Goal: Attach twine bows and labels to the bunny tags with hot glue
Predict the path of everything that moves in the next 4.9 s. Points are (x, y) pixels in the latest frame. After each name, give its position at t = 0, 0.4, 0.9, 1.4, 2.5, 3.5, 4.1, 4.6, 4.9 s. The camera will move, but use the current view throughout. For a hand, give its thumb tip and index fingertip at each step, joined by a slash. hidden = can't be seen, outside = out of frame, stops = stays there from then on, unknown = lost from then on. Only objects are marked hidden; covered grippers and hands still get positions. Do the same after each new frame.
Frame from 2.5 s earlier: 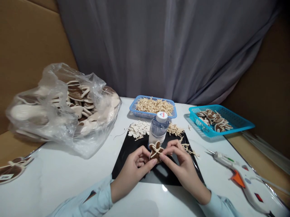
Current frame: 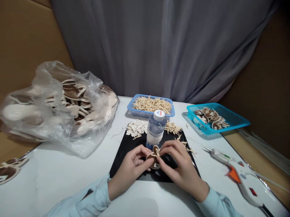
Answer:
brown bunny tag with twine bow and label: (154, 159) (156, 154) (208, 126) (228, 101) hidden hidden hidden hidden hidden
plain brown bunny tag with cream back: hidden hidden hidden hidden hidden (73, 109) (120, 103) (173, 106) (162, 114)
left hand: (155, 159)/(150, 161) (153, 153)/(149, 156) (145, 147)/(145, 148) (140, 141)/(139, 143) (95, 121)/(91, 118) (81, 112)/(84, 114) (126, 106)/(131, 100) (166, 122)/(184, 77) (156, 120)/(172, 100)
right hand: (161, 158)/(160, 156) (163, 147)/(161, 146) (210, 129)/(207, 127) (222, 103)/(236, 100) (166, 109)/(168, 109) (182, 98)/(181, 99) (156, 107)/(151, 95) (186, 102)/(168, 105) (180, 106)/(164, 119)

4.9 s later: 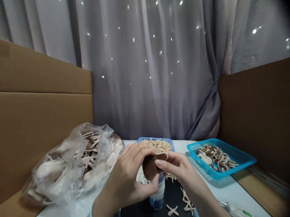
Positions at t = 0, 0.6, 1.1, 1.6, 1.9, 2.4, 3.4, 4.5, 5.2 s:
plain brown bunny tag with cream back: (153, 165) (153, 162) (152, 160) (152, 163) (138, 157) (152, 180) (176, 198) (187, 200) outside
left hand: (152, 170)/(157, 156) (152, 163)/(157, 159) (154, 161)/(155, 158) (149, 163)/(155, 161) (137, 158)/(140, 155) (150, 182)/(156, 184) (179, 205)/(179, 200) (188, 202)/(188, 200) outside
right hand: (158, 162)/(156, 169) (157, 158)/(158, 165) (160, 150)/(154, 158) (164, 150)/(162, 152) (158, 215)/(160, 214) (171, 208)/outside outside outside (190, 195)/(195, 209)

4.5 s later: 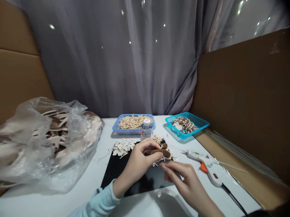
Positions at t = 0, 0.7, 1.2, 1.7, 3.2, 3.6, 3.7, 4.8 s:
plain brown bunny tag with cream back: (161, 153) (162, 166) (160, 151) (155, 154) (156, 146) (156, 147) (155, 147) (138, 161)
left hand: (162, 154)/(162, 153) (161, 170)/(166, 170) (158, 153)/(159, 152) (157, 157)/(158, 158) (159, 150)/(158, 149) (159, 148)/(157, 148) (157, 145)/(156, 147) (139, 157)/(140, 160)
right hand: (165, 169)/(159, 173) (163, 150)/(166, 158) (162, 159)/(167, 171) (162, 159)/(162, 168) (161, 154)/(163, 162) (160, 154)/(159, 160) (160, 153)/(159, 158) (144, 143)/(153, 153)

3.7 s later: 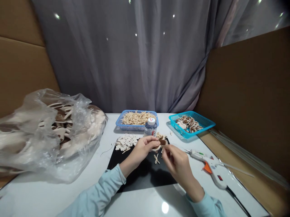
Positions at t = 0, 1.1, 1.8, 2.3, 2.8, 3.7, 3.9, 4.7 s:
plain brown bunny tag with cream back: (159, 145) (141, 157) (138, 161) (136, 156) (138, 155) (140, 156) (141, 157) (131, 153)
left hand: (161, 143)/(160, 145) (142, 154)/(143, 157) (140, 156)/(142, 160) (137, 151)/(139, 155) (137, 155)/(137, 156) (136, 160)/(141, 158) (137, 163)/(142, 160) (132, 148)/(134, 148)
right hand: (164, 151)/(163, 156) (148, 139)/(156, 150) (152, 139)/(154, 146) (139, 152)/(138, 160) (140, 151)/(140, 158) (137, 151)/(147, 157) (138, 153)/(149, 157) (153, 147)/(152, 151)

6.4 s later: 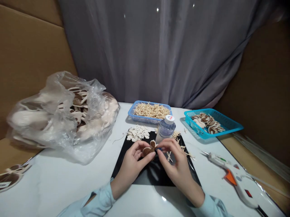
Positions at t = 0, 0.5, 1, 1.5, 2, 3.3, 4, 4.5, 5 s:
plain brown bunny tag with cream back: (150, 150) (150, 153) (150, 158) (158, 165) (160, 170) (156, 155) (155, 155) (157, 161) (156, 160)
left hand: (155, 153)/(149, 149) (154, 155)/(150, 149) (155, 160)/(154, 154) (162, 172)/(158, 152) (164, 180)/(161, 159) (155, 153)/(159, 149) (156, 155)/(158, 152) (156, 157)/(162, 154) (157, 156)/(161, 156)
right hand: (160, 151)/(157, 148) (157, 154)/(156, 156) (158, 154)/(158, 156) (165, 157)/(163, 160) (161, 166)/(165, 167) (162, 152)/(165, 154) (161, 153)/(159, 154) (160, 159)/(161, 159) (162, 160)/(161, 161)

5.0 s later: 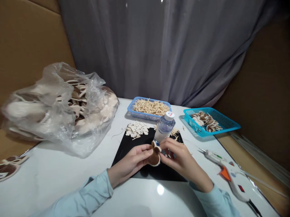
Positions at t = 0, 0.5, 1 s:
right hand: (160, 155)/(159, 156) (192, 166)/(193, 165) (229, 177)/(234, 183)

